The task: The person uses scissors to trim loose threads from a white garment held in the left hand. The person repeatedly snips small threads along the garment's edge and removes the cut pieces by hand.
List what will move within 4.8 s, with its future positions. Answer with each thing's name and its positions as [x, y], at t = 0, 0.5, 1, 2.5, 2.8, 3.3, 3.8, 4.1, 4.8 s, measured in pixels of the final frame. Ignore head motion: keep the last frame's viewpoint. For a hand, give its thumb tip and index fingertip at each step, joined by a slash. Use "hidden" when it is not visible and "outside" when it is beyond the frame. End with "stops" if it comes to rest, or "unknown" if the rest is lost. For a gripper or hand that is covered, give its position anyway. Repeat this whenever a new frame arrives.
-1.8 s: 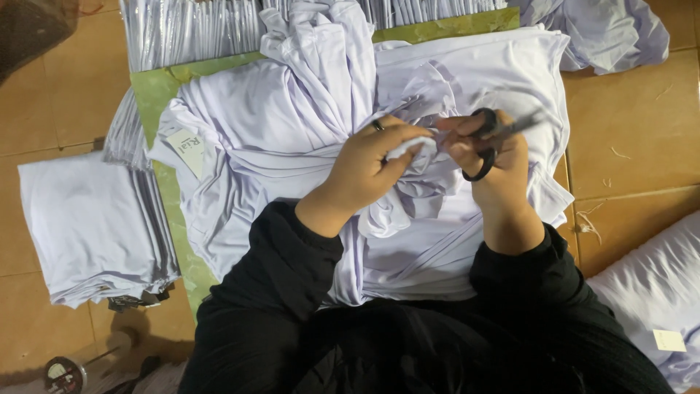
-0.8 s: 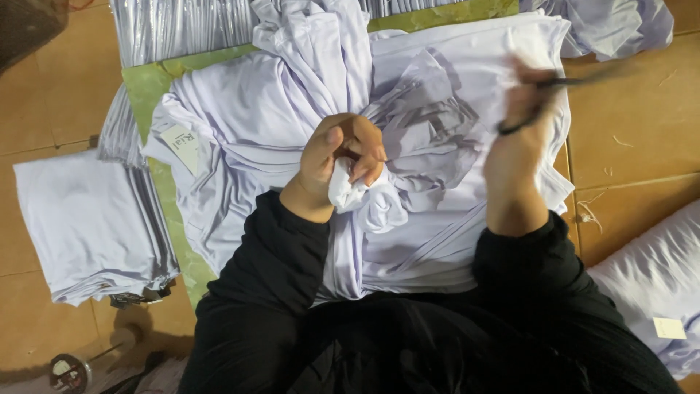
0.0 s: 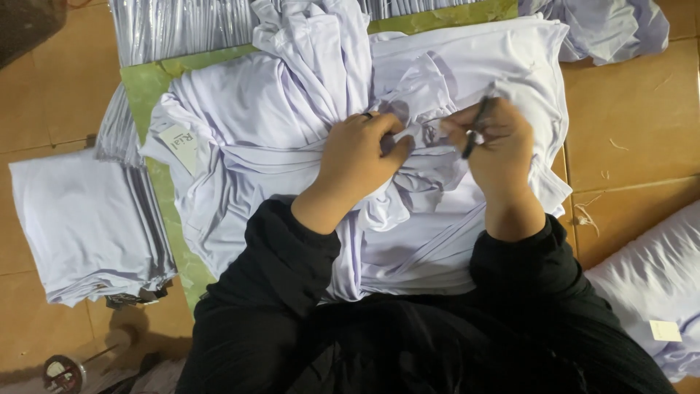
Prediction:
black-handled scissors: [481, 118] [483, 130] [448, 163] [432, 132] [431, 132] [434, 132] [435, 130] [432, 132] [478, 124]
white garment: [413, 162] [403, 156] [401, 160] [383, 153] [383, 154] [384, 156] [385, 156] [385, 156] [395, 157]
left hand: [414, 141]/[401, 132] [399, 115]/[394, 129] [407, 124]/[399, 139] [372, 98]/[369, 128] [376, 102]/[371, 133] [376, 101]/[372, 134] [387, 107]/[377, 139] [384, 105]/[373, 138] [392, 111]/[384, 139]
right hand: [437, 127]/[453, 124] [423, 147]/[455, 127] [411, 154]/[429, 154] [417, 144]/[441, 138] [418, 143]/[441, 137] [421, 139]/[446, 138] [424, 140]/[448, 137] [418, 145]/[444, 138] [431, 130]/[451, 120]

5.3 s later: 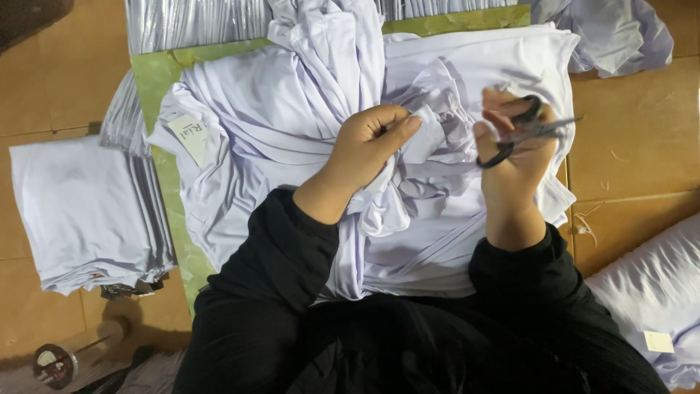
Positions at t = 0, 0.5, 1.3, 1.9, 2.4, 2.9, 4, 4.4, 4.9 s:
black-handled scissors: [523, 131] [515, 136] [449, 132] [491, 131] [490, 153] [480, 174] [481, 150] [485, 148] [460, 154]
white garment: [413, 159] [415, 159] [400, 154] [410, 156] [414, 170] [414, 166] [416, 169] [414, 166] [400, 155]
left hand: [415, 117]/[410, 140] [415, 128]/[414, 145] [393, 103]/[396, 126] [408, 111]/[408, 132] [423, 149]/[437, 105] [416, 137]/[397, 136] [433, 150]/[430, 114] [432, 130]/[427, 134] [392, 102]/[398, 104]
right hand: [471, 116]/[503, 107] [475, 119]/[491, 132] [445, 139]/[463, 140] [442, 139]/[467, 126] [445, 140]/[474, 141] [439, 151]/[461, 152] [432, 147]/[459, 147] [439, 138]/[468, 142] [424, 155]/[449, 145]

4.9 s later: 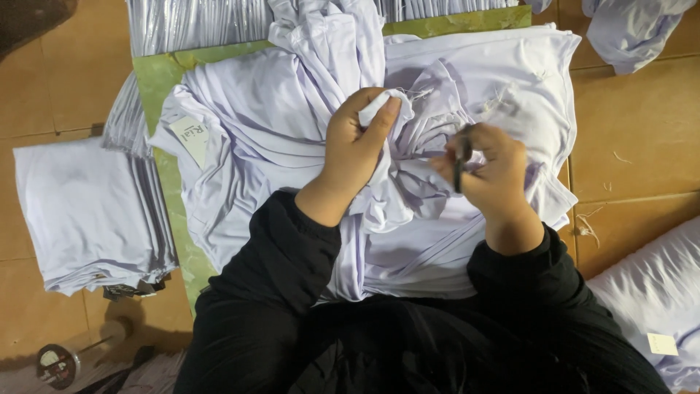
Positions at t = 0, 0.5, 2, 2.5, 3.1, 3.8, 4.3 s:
black-handled scissors: [462, 155] [441, 151] [439, 149] [439, 151] [439, 149] [490, 138] [493, 143]
white garment: [401, 156] [401, 156] [403, 161] [402, 161] [403, 160] [413, 168] [416, 173]
left hand: [393, 103]/[399, 106] [390, 103]/[395, 107] [398, 107]/[405, 104] [404, 113]/[414, 107] [404, 113]/[416, 106] [424, 132]/[441, 123] [437, 159]/[442, 128]
right hand: [425, 156]/[450, 147] [419, 167]/[441, 160] [414, 170]/[436, 163] [414, 172]/[433, 162] [415, 172]/[435, 163] [441, 145]/[459, 131] [432, 151]/[451, 148]

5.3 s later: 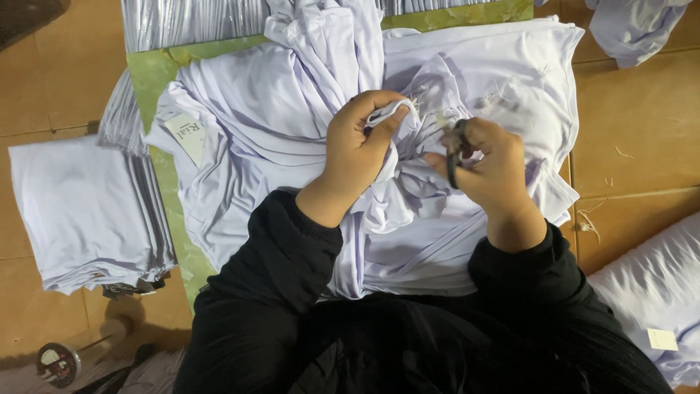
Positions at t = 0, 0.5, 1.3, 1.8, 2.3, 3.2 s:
black-handled scissors: [453, 144] [444, 138] [481, 130] [487, 143] [491, 136] [440, 145]
white garment: [402, 159] [406, 162] [406, 160] [414, 172] [415, 168] [400, 158]
left hand: [404, 105]/[408, 100] [407, 112]/[412, 109] [410, 114]/[418, 111] [421, 143]/[441, 138] [436, 144]/[434, 133] [402, 104]/[407, 106]
right hand: [425, 151]/[449, 143] [425, 153]/[448, 149] [430, 144]/[445, 128] [431, 154]/[451, 143] [440, 135]/[467, 136] [419, 162]/[443, 157]

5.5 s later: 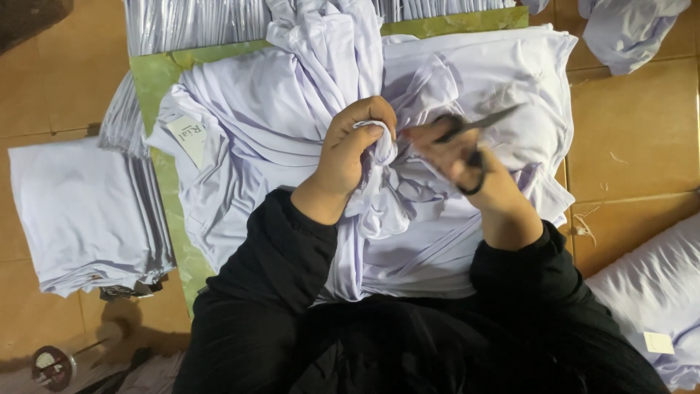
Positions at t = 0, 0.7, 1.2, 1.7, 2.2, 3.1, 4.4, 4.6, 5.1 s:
black-handled scissors: [472, 137] [570, 105] [565, 110] [566, 109] [577, 107] [588, 98] [501, 149] [472, 139] [440, 139]
white garment: [396, 164] [409, 176] [421, 171] [422, 165] [421, 160] [411, 154] [410, 170] [406, 166] [396, 164]
left hand: [379, 127]/[390, 140] [414, 181]/[443, 188] [407, 190]/[414, 192] [412, 140]/[427, 119] [417, 150]/[406, 107] [399, 126]/[409, 108] [426, 145]/[435, 134] [420, 129]/[424, 124] [404, 110]/[400, 100]
right hand: [461, 150]/[457, 139] [467, 126]/[467, 104] [519, 104]/[526, 95] [544, 102]/[530, 68] [551, 114]/[532, 82] [571, 109]/[535, 85] [439, 145]/[466, 138] [430, 149]/[451, 139] [424, 152]/[446, 149]

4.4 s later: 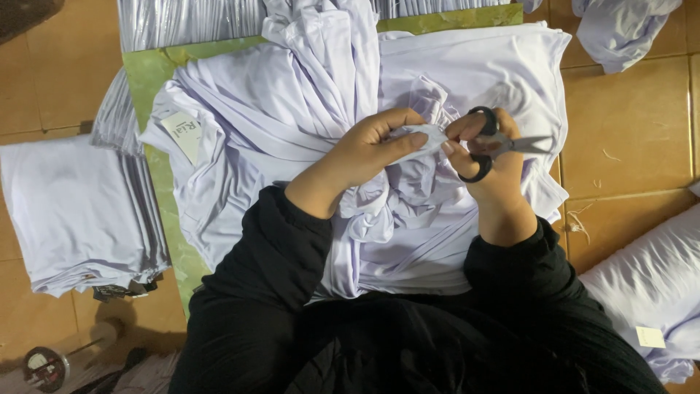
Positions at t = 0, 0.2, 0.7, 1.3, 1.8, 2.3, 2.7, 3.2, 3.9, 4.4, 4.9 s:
black-handled scissors: [498, 144] [469, 135] [437, 135] [439, 133] [478, 127] [486, 143] [492, 145] [495, 137] [474, 147] [490, 140] [443, 138]
white garment: [407, 166] [403, 162] [393, 160] [396, 161] [402, 160] [407, 168] [406, 169] [405, 171] [404, 175] [405, 172] [392, 162]
left hand: [422, 141]/[431, 130] [417, 124]/[421, 119] [400, 105]/[397, 95] [413, 120]/[412, 108] [415, 122]/[416, 110] [425, 145]/[422, 129] [425, 142]/[427, 126] [413, 143]/[428, 141] [416, 144]/[423, 142] [421, 140]/[423, 135] [400, 102]/[401, 105]
right hand: [436, 141]/[463, 134] [427, 145]/[448, 135] [421, 148]/[442, 145] [426, 144]/[448, 141] [438, 128]/[456, 118] [431, 142]/[457, 133] [428, 152]/[466, 129] [438, 138]/[464, 136] [420, 149]/[447, 136] [440, 133]/[467, 133] [415, 152]/[436, 141]

